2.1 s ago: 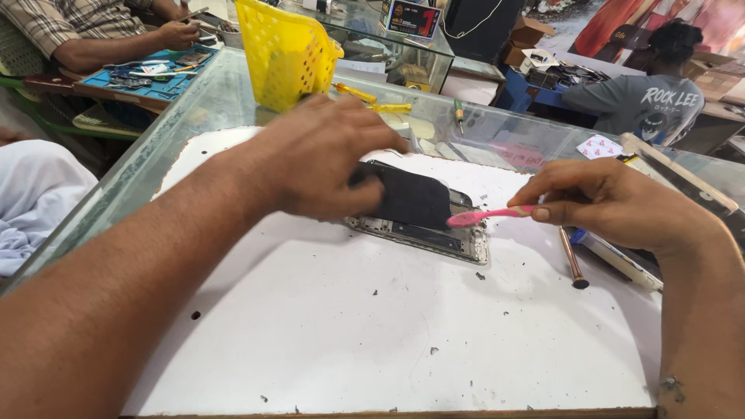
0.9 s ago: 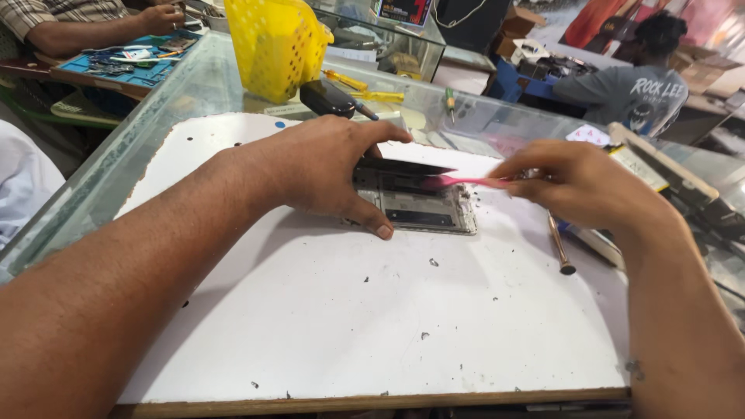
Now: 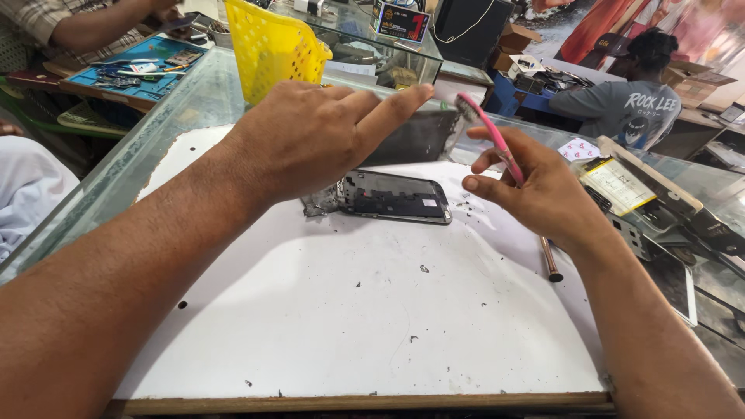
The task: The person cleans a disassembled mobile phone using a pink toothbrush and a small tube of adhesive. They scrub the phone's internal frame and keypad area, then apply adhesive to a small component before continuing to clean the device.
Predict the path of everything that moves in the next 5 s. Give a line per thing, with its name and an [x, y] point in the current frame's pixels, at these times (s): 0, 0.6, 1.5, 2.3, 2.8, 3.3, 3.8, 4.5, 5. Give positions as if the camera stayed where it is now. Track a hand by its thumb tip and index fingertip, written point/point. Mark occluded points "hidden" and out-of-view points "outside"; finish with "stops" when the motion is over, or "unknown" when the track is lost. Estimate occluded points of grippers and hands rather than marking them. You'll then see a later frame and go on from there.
pink toothbrush: [494, 137] [500, 171] hidden [493, 124] [568, 104] [518, 142] [589, 106] [501, 161] [446, 193]
black 6D screen protector sheet: [388, 115] [383, 57] [470, 127] [450, 154] [485, 125] [452, 141] [520, 125] [485, 174] [461, 203]
white-edged phone screen frame: [398, 134] [417, 205] [390, 199] [394, 163] [403, 168] [389, 160] [433, 155] [419, 168] [426, 178]
left hand: [377, 124]/[422, 82] [350, 88]/[385, 57] [424, 164]/[411, 154] [388, 153]/[396, 130] [383, 180]/[416, 134] [391, 171]/[439, 128] [379, 153]/[410, 115] [392, 194]/[432, 126] [397, 214]/[433, 139]
right hand: [468, 187]/[473, 140] [478, 211]/[482, 216] [556, 108]/[538, 109] [475, 165]/[485, 139] [492, 136]/[513, 125] [478, 148]/[502, 125] [520, 133]/[521, 133] [509, 164]/[496, 135] [478, 185]/[467, 161]

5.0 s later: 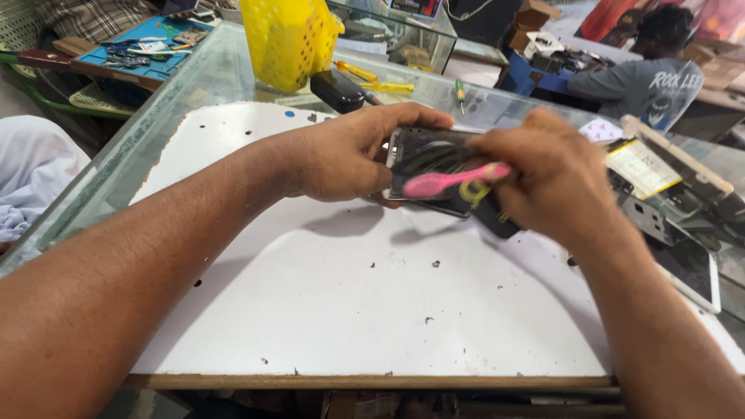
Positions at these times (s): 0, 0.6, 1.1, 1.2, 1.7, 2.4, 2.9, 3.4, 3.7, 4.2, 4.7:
pink toothbrush: [460, 179] [453, 204] [489, 171] [448, 199] [464, 188] [447, 201] [457, 179] [564, 106] [472, 150] [435, 183] [434, 165]
black 6D screen protector sheet: [475, 190] [473, 210] [512, 180] [460, 187] [488, 165] [463, 184] [481, 168] [526, 155] [500, 169] stops
white-edged phone screen frame: [440, 163] [439, 164] [445, 153] [442, 151] [441, 156] [442, 161] [436, 164] [432, 164] [421, 180] [410, 195] [417, 191]
left hand: [410, 199]/[448, 123] [392, 185]/[450, 129] [384, 158]/[424, 121] [387, 157]/[429, 115] [387, 161]/[437, 119] [389, 169]/[440, 125] [375, 172]/[427, 132] [368, 166]/[414, 128] [362, 173]/[381, 150] [363, 226]/[358, 156] [380, 228]/[379, 152]
right hand: [493, 172]/[483, 147] [504, 190]/[479, 164] [522, 170]/[501, 145] [491, 176]/[481, 164] [482, 154]/[475, 143] [473, 163]/[466, 152] [467, 157]/[475, 136] [544, 135]/[588, 85] [497, 161]/[483, 151] [464, 192]/[448, 181] [455, 178]/[441, 169]

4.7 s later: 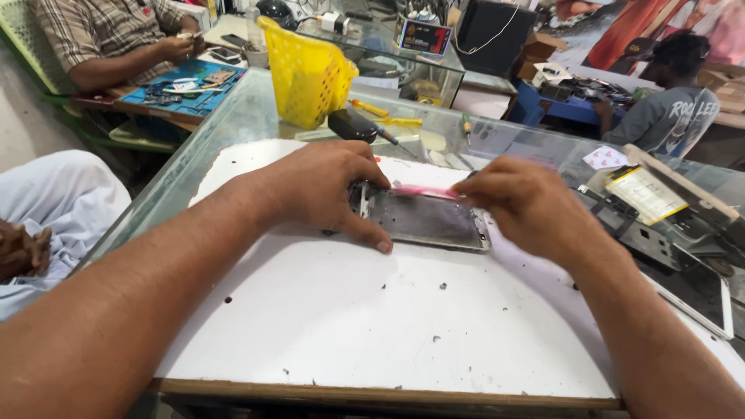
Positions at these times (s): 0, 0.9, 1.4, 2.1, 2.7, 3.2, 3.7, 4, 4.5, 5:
pink toothbrush: [440, 193] [434, 234] [463, 242] [487, 259] [510, 231] [509, 205] [506, 219] [498, 239] [433, 194] [416, 226]
white-edged phone screen frame: [424, 219] [422, 222] [426, 227] [418, 242] [418, 228] [417, 225] [413, 226] [412, 229] [419, 223] [409, 206]
left hand: [390, 254]/[388, 183] [378, 263]/[379, 191] [380, 265]/[381, 193] [384, 274]/[389, 200] [381, 266]/[368, 202] [379, 265]/[367, 198] [378, 261]/[370, 201] [381, 264]/[372, 196] [381, 263]/[377, 176] [383, 262]/[371, 188]
right hand: [460, 205]/[446, 197] [467, 237]/[450, 225] [499, 242]/[480, 233] [520, 254]/[510, 248] [542, 227]/[535, 226] [534, 211]/[532, 203] [531, 222]/[530, 217] [515, 233]/[509, 230] [455, 204]/[451, 193] [443, 228]/[434, 218]

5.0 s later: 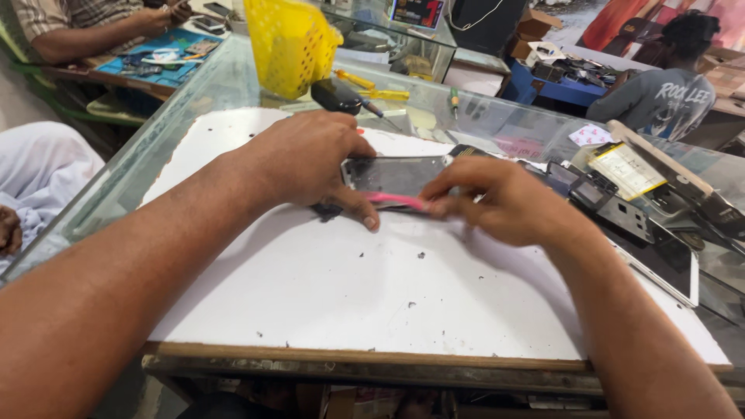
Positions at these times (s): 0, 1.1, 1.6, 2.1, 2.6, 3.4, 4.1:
pink toothbrush: [407, 201] [441, 165] [440, 137] [470, 129] [495, 111] [469, 161] [410, 155]
white-edged phone screen frame: [402, 180] [409, 187] [408, 181] [423, 136] [425, 185] stops
dark phone mid-frame: [412, 229] [412, 229] [407, 216] [399, 195] [383, 127] [395, 141] [389, 150]
small black plastic cover plate: hidden hidden hidden [399, 186] [428, 215] [393, 200] [393, 200]
left hand: [373, 237]/[362, 161] [354, 215]/[376, 125] [374, 224]/[388, 124] [367, 227]/[372, 90] [326, 151]/[361, 69] [357, 164]/[366, 102] [346, 173]/[374, 106]
right hand: [436, 204]/[426, 193] [468, 179]/[455, 168] [449, 198]/[447, 127] [484, 162]/[480, 151] [467, 161]/[472, 132] [480, 205]/[474, 178] [458, 162]/[433, 159]

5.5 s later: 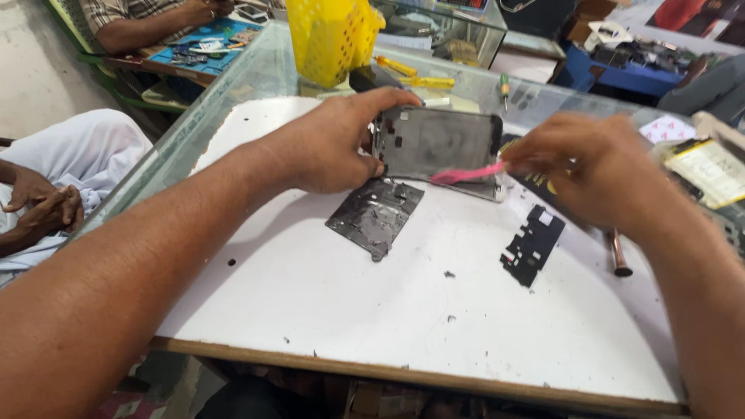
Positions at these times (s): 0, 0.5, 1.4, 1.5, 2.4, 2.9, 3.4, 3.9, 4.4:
pink toothbrush: [483, 172] [583, 166] [553, 113] [656, 103] [648, 181] [689, 103] [454, 172] [542, 170] [550, 147]
dark phone mid-frame: [438, 144] [435, 156] [454, 181] [448, 179] [455, 175] [441, 195] stops
gray phone back panel: [733, 220] [733, 220] [733, 220] [733, 220] [709, 172] [697, 150] [432, 160] [424, 167] [435, 168]
black keypad phone housing: hidden hidden hidden hidden hidden hidden [413, 134] [400, 149] [399, 139]
left hand: [377, 169]/[417, 101] [414, 191]/[406, 97] [395, 233]/[413, 138] [398, 224]/[401, 158] [410, 214]/[421, 134] [418, 226]/[432, 130] [384, 214]/[404, 108] [425, 191]/[381, 155] [417, 174]/[386, 127]
right hand: [538, 161]/[513, 155] [575, 241]/[562, 202] [540, 166]/[557, 113] [632, 148]/[656, 119] [643, 236]/[642, 167] [693, 134]/[703, 114] [462, 173]/[461, 120] [538, 218]/[553, 160] [542, 190]/[563, 155]

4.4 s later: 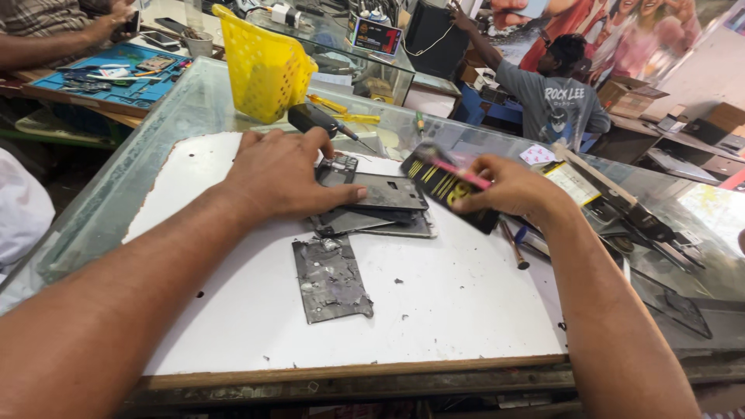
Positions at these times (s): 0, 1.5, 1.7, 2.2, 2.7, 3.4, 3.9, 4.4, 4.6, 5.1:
pink toothbrush: [460, 172] [551, 207] [551, 204] [538, 223] [431, 177] [442, 153] [446, 147] [477, 134] [470, 140] [470, 132]
black 6D screen protector sheet: [452, 186] [403, 205] stops
black keypad phone housing: [338, 169] [369, 187] [375, 191] [376, 191] [368, 192] [363, 186] [363, 190] [376, 194] stops
flux paste tube: [536, 244] [536, 244] [536, 244] [544, 240] [432, 182] [417, 182] [439, 183] [419, 169] [407, 176] [404, 174]
left hand: [357, 199]/[324, 158] [373, 231]/[376, 151] [374, 236]/[374, 154] [364, 234]/[373, 153] [342, 233]/[374, 128] [372, 226]/[371, 162] [346, 175]/[343, 142] [388, 225]/[360, 198] [379, 193]/[355, 178] [377, 183]/[350, 172]
right hand: [458, 207]/[471, 178] [546, 228]/[553, 205] [542, 228]/[551, 200] [537, 247]/[544, 216] [438, 200]/[434, 173] [420, 188]/[424, 175] [432, 175]/[439, 180] [425, 176]/[427, 173] [432, 173]/[426, 153] [427, 174]/[423, 164]

